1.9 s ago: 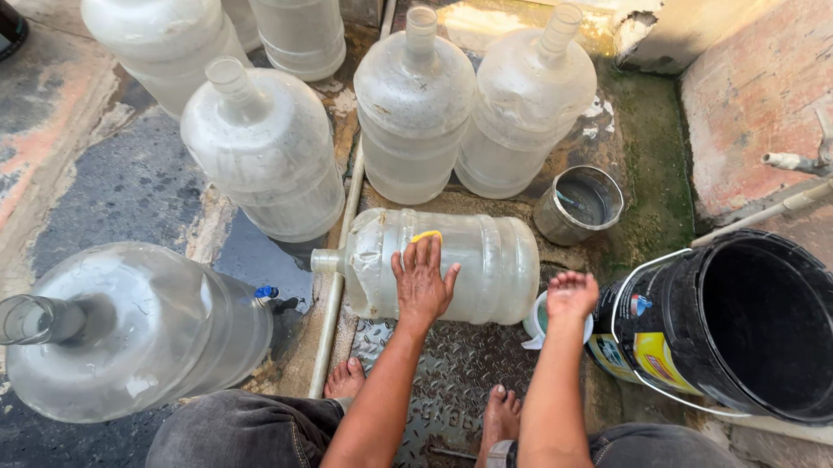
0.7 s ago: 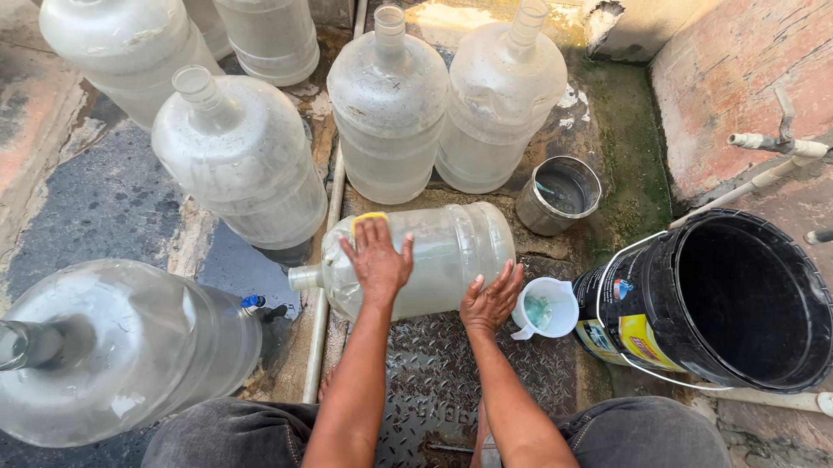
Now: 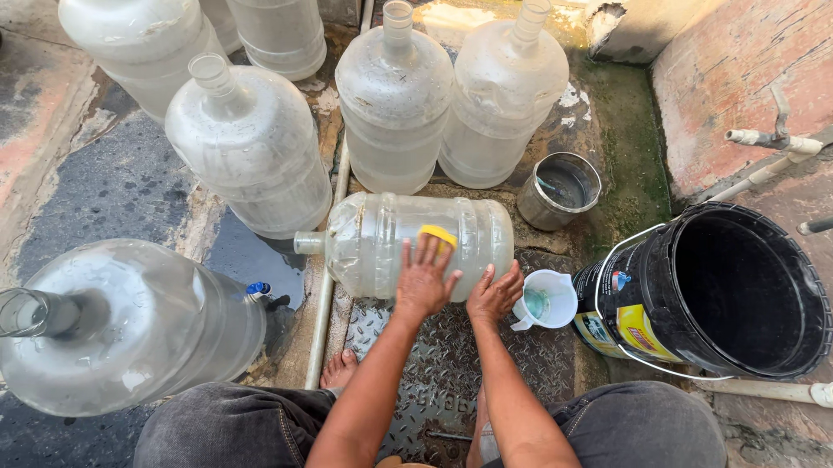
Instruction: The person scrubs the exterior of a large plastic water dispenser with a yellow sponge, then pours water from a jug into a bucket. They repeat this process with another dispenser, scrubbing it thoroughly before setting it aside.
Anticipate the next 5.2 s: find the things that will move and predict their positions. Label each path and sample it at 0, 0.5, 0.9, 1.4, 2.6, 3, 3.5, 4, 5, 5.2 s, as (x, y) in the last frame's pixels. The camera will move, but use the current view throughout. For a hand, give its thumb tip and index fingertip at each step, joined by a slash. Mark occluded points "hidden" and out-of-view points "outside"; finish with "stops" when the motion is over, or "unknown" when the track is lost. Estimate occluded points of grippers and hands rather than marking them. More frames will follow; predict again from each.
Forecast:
large clear plastic water bottle: (416, 247) (421, 255) (417, 265) (419, 256) (420, 264) (422, 242) (428, 241) (422, 249) (422, 260) (423, 259)
yellow sponge: (437, 237) (391, 225) (335, 223) (420, 219) (425, 224) (474, 238) (396, 212) (387, 219) (478, 250) (391, 228)
left hand: (456, 269)/(441, 239) (423, 251)/(408, 231) (381, 231)/(356, 220) (453, 248)/(433, 222) (453, 254)/(437, 232) (485, 271)/(474, 242) (426, 234)/(407, 210) (420, 244)/(403, 223) (492, 284)/(487, 255) (427, 251)/(406, 229)
right hand: (491, 266)/(519, 261) (508, 245)/(523, 251) (494, 235)/(518, 238) (507, 245)/(523, 244) (491, 231)/(508, 244) (499, 247)/(517, 249) (514, 248)/(523, 246) (495, 224)/(524, 225) (518, 244)/(535, 252) (497, 224)/(523, 231)

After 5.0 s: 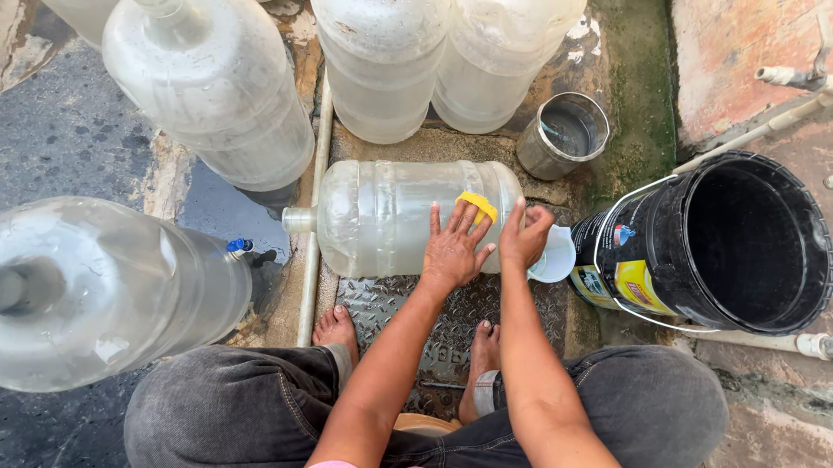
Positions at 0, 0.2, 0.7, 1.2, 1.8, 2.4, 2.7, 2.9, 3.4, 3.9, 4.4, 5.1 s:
yellow sponge: (476, 207) (382, 185) (471, 207) (466, 212) (476, 206) (466, 192) (379, 170) (361, 173) (368, 167) (427, 176) (503, 199) (498, 191)
left hand: (491, 243)/(485, 211) (421, 209)/(398, 186) (489, 244)/(474, 209) (484, 248)/(471, 214) (484, 240)/(471, 210) (482, 228)/(467, 201) (413, 193)/(391, 174) (407, 195)/(384, 175) (410, 182)/(388, 168) (456, 204)/(436, 183) (521, 232)/(503, 201) (515, 224)/(498, 194)
right hand: (518, 198)/(535, 206) (496, 178)/(523, 183) (511, 218)/(537, 213) (525, 209)/(537, 214) (506, 191)/(535, 190) (505, 197)/(533, 193) (507, 198)/(535, 194) (507, 201)/(534, 197) (511, 204)/(537, 199) (525, 207)/(534, 200) (524, 210)/(533, 203) (528, 225)/(534, 214)

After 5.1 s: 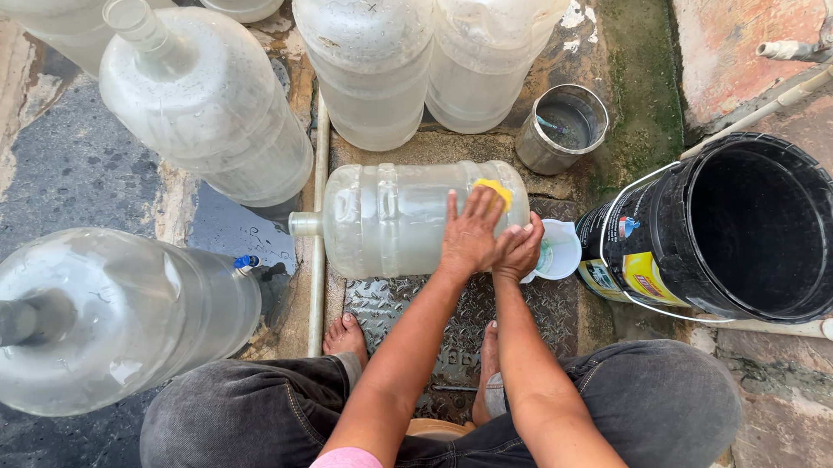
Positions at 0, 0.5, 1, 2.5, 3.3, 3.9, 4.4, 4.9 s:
yellow sponge: (492, 192) (460, 208) (456, 200) (359, 164) (429, 170) (484, 175) (452, 177) (402, 181)
left hand: (510, 225)/(493, 195) (465, 240)/(454, 205) (464, 230)/(458, 198) (402, 185)/(370, 164) (430, 220)/(407, 194) (436, 237)/(406, 210) (437, 246)/(402, 224) (435, 248)/(405, 225)
right hand: (526, 225)/(532, 214) (536, 239)/(537, 231) (553, 249)/(540, 245) (513, 219)/(535, 205) (449, 210)/(463, 183) (464, 179)/(484, 157) (436, 188)/(454, 159) (403, 206)/(414, 175)

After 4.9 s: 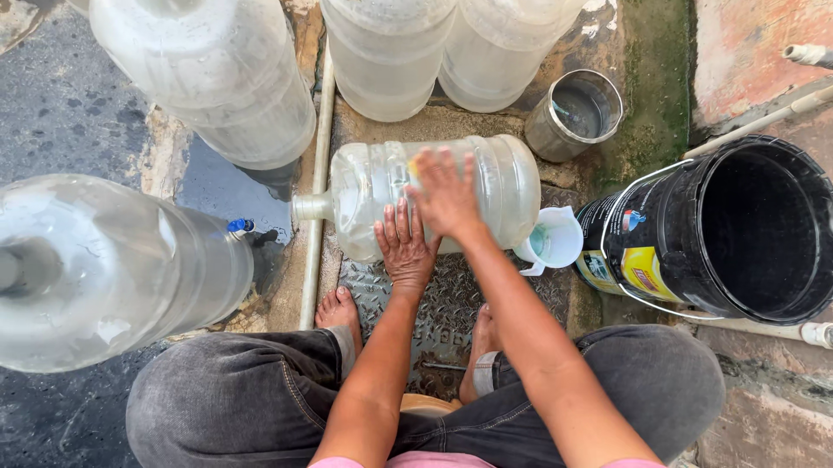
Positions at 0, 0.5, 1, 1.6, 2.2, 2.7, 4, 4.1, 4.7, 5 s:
large clear plastic water bottle: (432, 196) (435, 198) (439, 200) (437, 202) (449, 199) (444, 201) (442, 183) (438, 185) (437, 175) (434, 182)
yellow sponge: (415, 166) (503, 163) (452, 181) (391, 203) (403, 197) (371, 204) (613, 237) (594, 204) (594, 268) (573, 230)
small white plastic jug: (552, 238) (552, 238) (552, 238) (552, 238) (552, 238) (552, 238) (570, 248) (580, 221) (561, 248) (567, 259)
left hand: (440, 238)/(413, 211) (440, 241)/(405, 170) (437, 261)/(413, 217) (433, 254)/(409, 221) (445, 251)/(426, 212) (438, 258)/(426, 227) (466, 202)/(442, 164) (471, 195)/(441, 161) (435, 167)/(412, 140) (429, 185)/(409, 155)
right hand: (414, 192)/(427, 162) (486, 171)/(505, 154) (404, 196)/(414, 161) (391, 205)/(399, 168) (405, 206)/(423, 169) (379, 214)/(382, 178) (593, 242)/(613, 236) (580, 220)/(598, 207) (580, 261)/(602, 264) (565, 225)/(573, 232)

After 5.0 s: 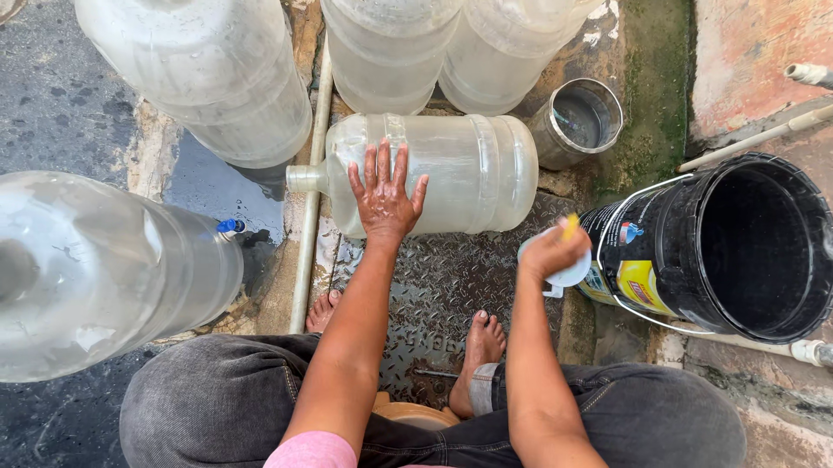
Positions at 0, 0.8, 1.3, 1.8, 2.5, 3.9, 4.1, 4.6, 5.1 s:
large clear plastic water bottle: (429, 174) (435, 185) (444, 172) (489, 156) (388, 191) (431, 179) (436, 163) (448, 164) (449, 152)
yellow sponge: (570, 226) (494, 154) (484, 70) (588, 118) (454, 145) (511, 117) (513, 151) (595, 257) hidden
left hand: (424, 177)/(404, 145) (308, 167)/(302, 191) (478, 108)/(433, 79) (567, 183)/(579, 137) (310, 189)/(282, 156) (484, 157)/(457, 125) (520, 131)/(484, 99) (518, 129)/(488, 92) (691, 257)/(664, 200)
right hand: (562, 222)/(570, 229) (474, 175)/(491, 151) (477, 115)/(486, 79) (567, 154)/(581, 123) (461, 191)/(464, 157) (508, 144)/(503, 122) (466, 201)/(494, 159) (619, 257)/(614, 247) (548, 272)/(554, 283)

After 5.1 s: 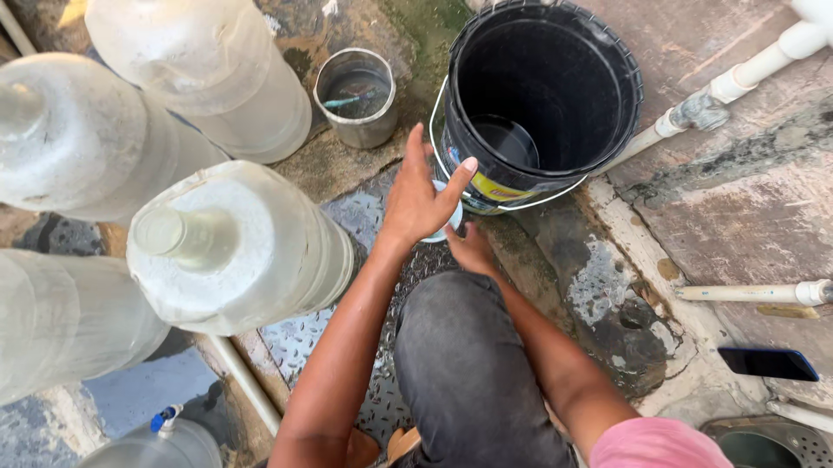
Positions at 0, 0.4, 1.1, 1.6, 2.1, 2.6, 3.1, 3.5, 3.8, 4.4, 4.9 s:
large clear plastic water bottle: (241, 247) (241, 247) (241, 247) (241, 247) (241, 247) (241, 247) (241, 247) (241, 247) (241, 247) (231, 282) (234, 279)
yellow sponge: hidden hidden hidden hidden hidden (571, 197) hidden hidden hidden (195, 222) (219, 221)
small white plastic jug: (442, 217) (517, 245) (533, 140) (535, 174) (526, 143) (500, 141) (401, 198) (409, 207) stops
black plastic bucket: (538, 107) (541, 113) (540, 164) (559, 183) (559, 156) (550, 101) stops
left hand: (468, 160)/(414, 129) (494, 148)/(463, 146) (480, 225)/(445, 187) (480, 233)/(456, 200) (491, 195)/(457, 175) (443, 207)/(427, 196) (329, 326)/(321, 314) (305, 325)/(297, 314) (186, 337)/(166, 328) (137, 256)/(132, 240) (178, 258)/(136, 249)
right hand: (445, 226)/(466, 224) (549, 250)/(545, 252) (514, 182)/(508, 167) (499, 186)/(499, 177) (554, 149)/(565, 144) (550, 165)/(556, 144) (427, 197)/(435, 186) (402, 194)/(397, 188) (410, 206)/(402, 200) (204, 236)/(189, 197) (226, 244)/(217, 199)

